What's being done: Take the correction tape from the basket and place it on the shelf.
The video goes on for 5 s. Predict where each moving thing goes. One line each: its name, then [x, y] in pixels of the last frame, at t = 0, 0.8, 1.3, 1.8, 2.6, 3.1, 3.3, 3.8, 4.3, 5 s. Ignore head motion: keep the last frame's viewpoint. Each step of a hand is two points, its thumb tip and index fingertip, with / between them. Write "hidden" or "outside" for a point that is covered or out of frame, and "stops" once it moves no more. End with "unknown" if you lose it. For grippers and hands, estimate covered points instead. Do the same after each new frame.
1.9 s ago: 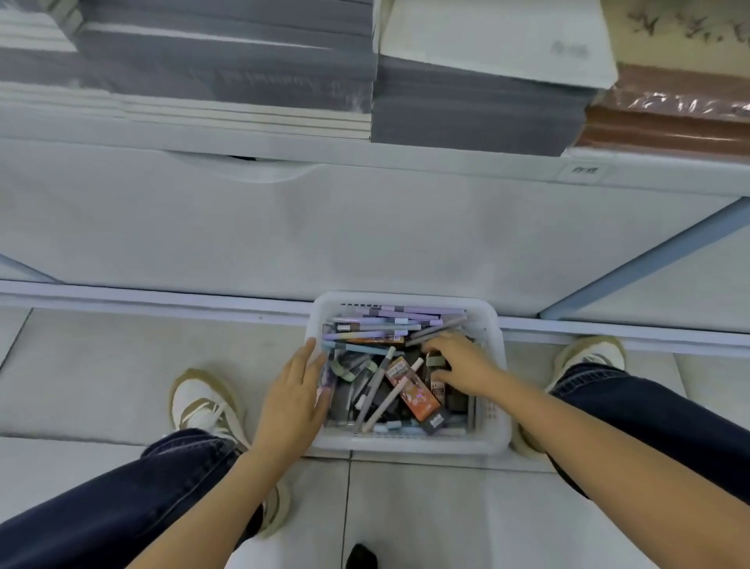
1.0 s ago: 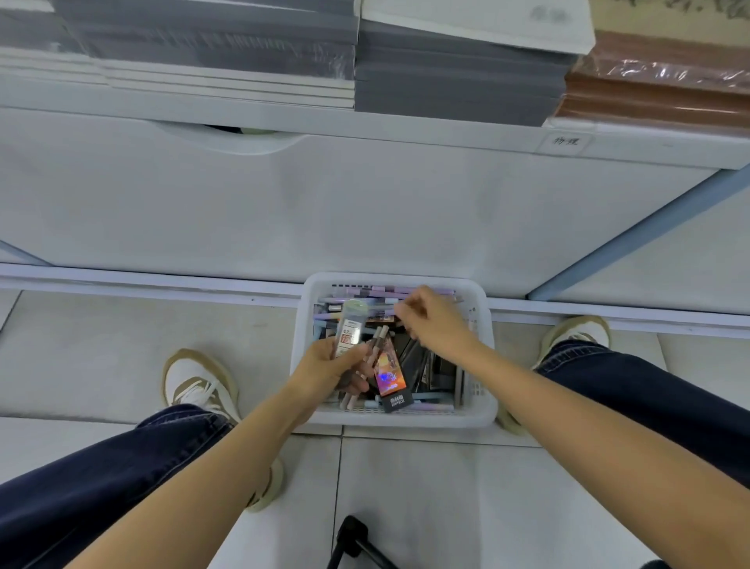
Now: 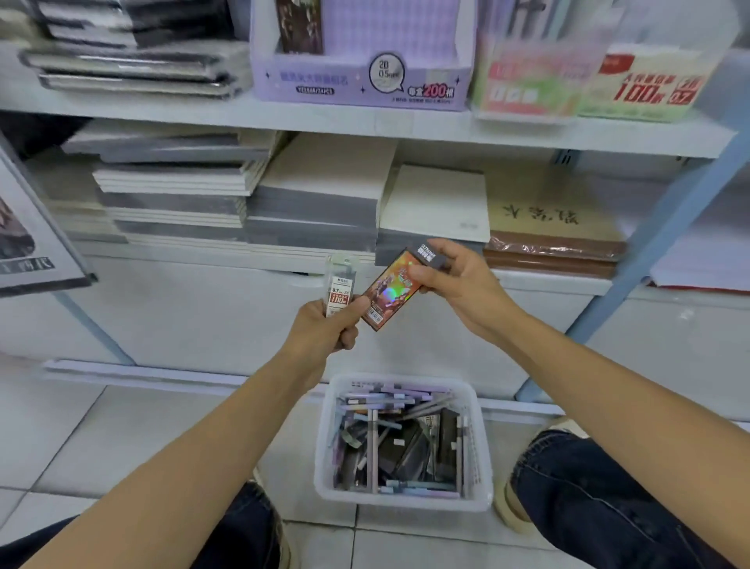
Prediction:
orange and black refill box: [401, 285] outside outside outside outside outside outside outside outside [304, 5]
green-capped refill case: [340, 293] outside [234, 16] [243, 16] [249, 20] [248, 17] [247, 15] [250, 18] [250, 22] [245, 17]
green-capped refill case: hidden outside [208, 3] [217, 9] [218, 14] [216, 12] [216, 10] [219, 13] [220, 13] [214, 7]
left hand: [365, 301]/[365, 305] outside/[246, 2] [242, 12]/[256, 34] [251, 18]/[263, 25] [259, 30]/[265, 24] [257, 30]/[264, 27] [257, 27]/[265, 25] [257, 28]/[265, 25] [257, 30]/[266, 27] [256, 24]/[263, 22]
right hand: [411, 271]/[411, 252] outside outside outside outside outside outside outside outside outside

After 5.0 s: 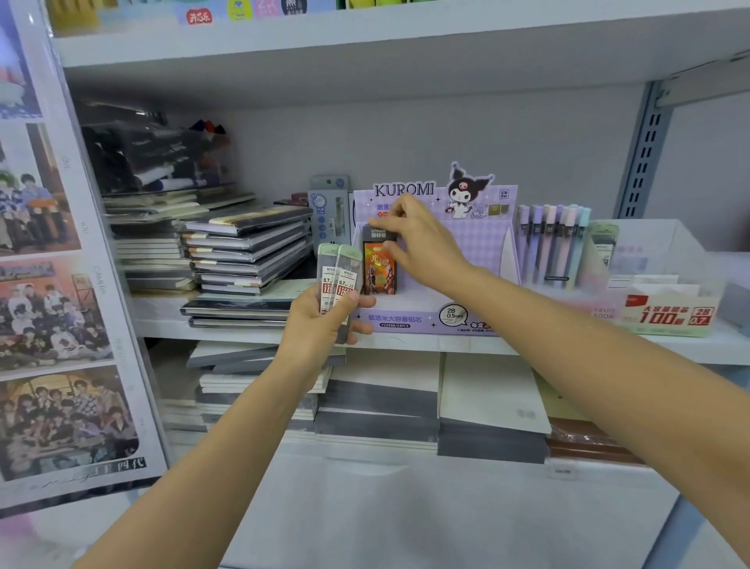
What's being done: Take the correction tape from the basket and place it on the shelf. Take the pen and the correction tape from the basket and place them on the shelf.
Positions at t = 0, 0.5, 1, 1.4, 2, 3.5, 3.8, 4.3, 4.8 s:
green-capped refill case: [346, 285] [444, 249] [689, 211] [624, 241] hidden hidden [612, 262] stops
green-capped refill case: [327, 283] [411, 248] [583, 262] [580, 262] [623, 266] hidden [643, 265] stops
left hand: [354, 291]/[357, 285] [433, 247]/[444, 253] [595, 253]/[598, 249] [591, 254]/[598, 251] [629, 257]/[640, 256] [562, 354]/[591, 322] [440, 565]/[457, 542] outside outside
right hand: [383, 243]/[373, 215] [447, 207]/[439, 206] [687, 181]/[677, 179] [619, 211]/[602, 205] [627, 227]/[608, 215] [642, 258]/[628, 258] [488, 540]/[483, 541] outside outside

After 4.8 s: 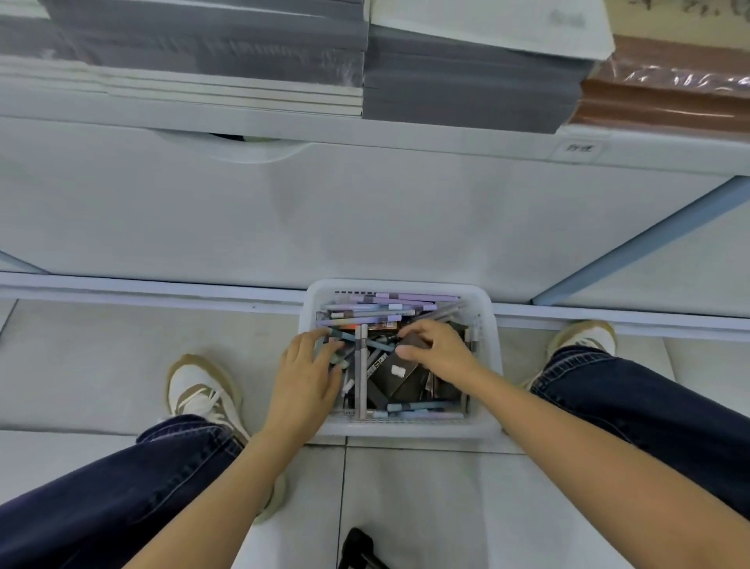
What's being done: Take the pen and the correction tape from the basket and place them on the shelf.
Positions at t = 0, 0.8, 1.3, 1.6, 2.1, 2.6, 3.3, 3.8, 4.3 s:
orange and black refill box: [396, 368] [358, 354] [364, 343] [341, 332] [327, 326] [333, 314] [285, 218] [235, 83] outside
green-capped refill case: hidden [399, 377] [376, 355] [353, 336] [340, 330] [348, 319] [310, 217] [283, 60] hidden
grey-white pen: hidden hidden hidden hidden [394, 314] [415, 300] [403, 245] [410, 209] hidden
purple pen: hidden hidden hidden hidden [379, 315] [405, 305] [363, 298] [352, 268] [357, 154]
purple and yellow pen: hidden hidden hidden hidden [374, 323] [394, 310] [359, 283] [359, 250] [388, 140]
left hand: [338, 366]/[340, 342] [362, 370]/[360, 369] [384, 368]/[377, 354] [358, 349]/[361, 347] [346, 342]/[348, 335] [356, 327]/[367, 327] [329, 233]/[342, 224] [320, 99]/[336, 128] unknown
right hand: [394, 348]/[397, 333] [412, 380]/[407, 346] [386, 340]/[390, 326] [395, 334]/[398, 299] [377, 332]/[382, 312] [425, 317]/[418, 328] [428, 256]/[398, 276] [425, 255]/[423, 310] unknown

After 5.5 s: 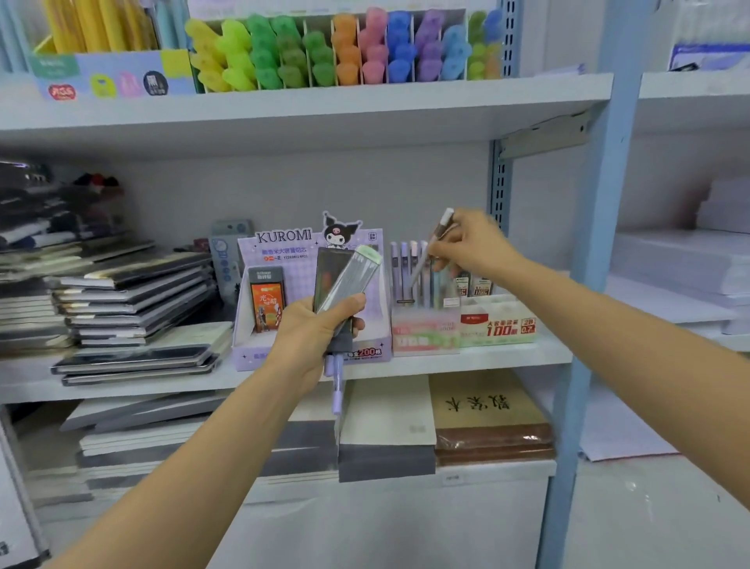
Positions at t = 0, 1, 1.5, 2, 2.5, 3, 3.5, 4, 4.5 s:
orange and black refill box: [332, 289] [329, 294] [351, 296] [390, 305] [415, 297] [420, 301] [428, 308] [387, 300] [324, 279]
green-capped refill case: [350, 282] [348, 286] [369, 290] [448, 256] [504, 254] [483, 280] stops
grey-white pen: [430, 249] [415, 271] hidden hidden hidden hidden hidden hidden hidden
purple pen: [330, 364] [329, 367] [345, 368] [388, 366] [402, 358] [404, 363] [407, 373] [337, 367] [279, 376]
purple and yellow pen: [339, 367] [336, 371] [353, 373] [397, 371] [411, 367] [412, 370] [415, 381] [346, 371] [286, 383]
left hand: [362, 298]/[357, 297] [359, 300]/[357, 297] [380, 304]/[374, 304] [395, 294]/[410, 302] [421, 286]/[438, 297] [426, 291]/[448, 301] [439, 298]/[447, 313] [363, 295]/[362, 308] [300, 302]/[304, 312]
right hand: [433, 247]/[436, 240] [416, 238]/[420, 238] [378, 269]/[380, 272] [468, 244]/[469, 225] [506, 241]/[506, 237] [487, 264]/[481, 255] [432, 266]/[427, 262] [412, 311]/[410, 278] [346, 296]/[343, 305]

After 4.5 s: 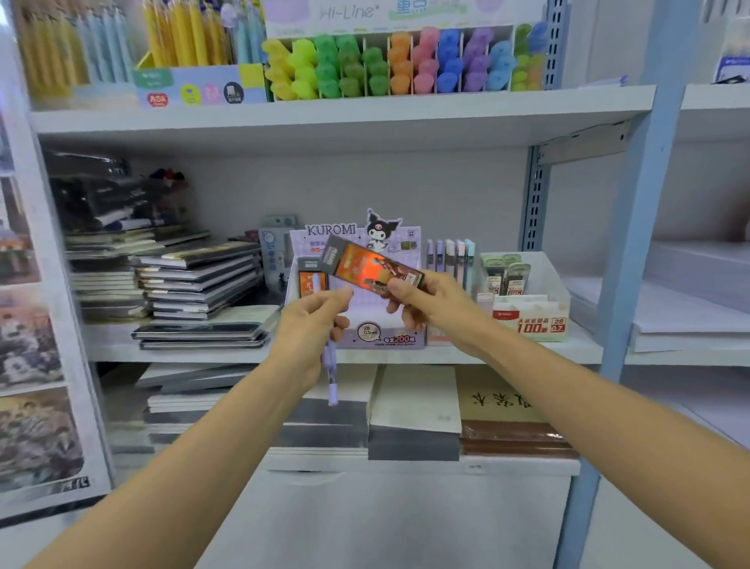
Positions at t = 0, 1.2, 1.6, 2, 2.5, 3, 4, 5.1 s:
orange and black refill box: [370, 269] [323, 274] [317, 286] [317, 286] [310, 292] [316, 290] stops
purple pen: [326, 352] [268, 325] [272, 327] [273, 329] [274, 329] [294, 318] [421, 308] [460, 267]
purple and yellow pen: [332, 359] [260, 323] [266, 330] [264, 331] [265, 332] [288, 314] [382, 287] [405, 290]
left hand: [347, 288]/[350, 298] [270, 310]/[279, 304] [274, 316]/[282, 311] [276, 317]/[281, 312] [276, 317]/[282, 312] [299, 298]/[311, 296] [408, 288]/[413, 294] [404, 292]/[417, 286]
right hand: [389, 285]/[385, 293] [329, 263]/[333, 249] [317, 272]/[318, 258] [318, 274]/[319, 259] [307, 286]/[307, 272] [302, 283]/[304, 282] [433, 295]/[425, 293] [467, 246]/[464, 248]

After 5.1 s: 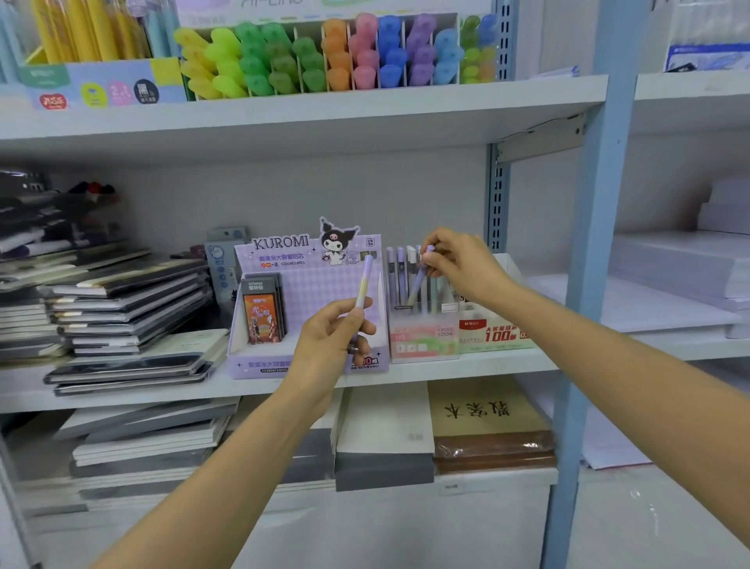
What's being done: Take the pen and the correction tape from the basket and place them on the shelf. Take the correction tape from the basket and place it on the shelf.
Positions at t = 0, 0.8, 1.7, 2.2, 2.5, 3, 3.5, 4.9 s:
purple pen: [420, 277] [401, 281] hidden hidden hidden hidden hidden hidden
purple and yellow pen: [359, 307] [361, 317] [406, 330] [424, 259] [404, 278] [393, 278] [398, 279] hidden
left hand: [359, 308]/[373, 301] [362, 315]/[376, 308] [396, 307]/[409, 290] [388, 357]/[385, 301] [385, 354]/[386, 293] [379, 356]/[385, 295] [350, 434]/[369, 384] outside
right hand: [426, 253]/[424, 255] [394, 244]/[389, 233] [389, 287]/[377, 275] [435, 230]/[439, 230] [408, 252]/[410, 251] [388, 256]/[393, 244] [370, 324]/[363, 322] outside

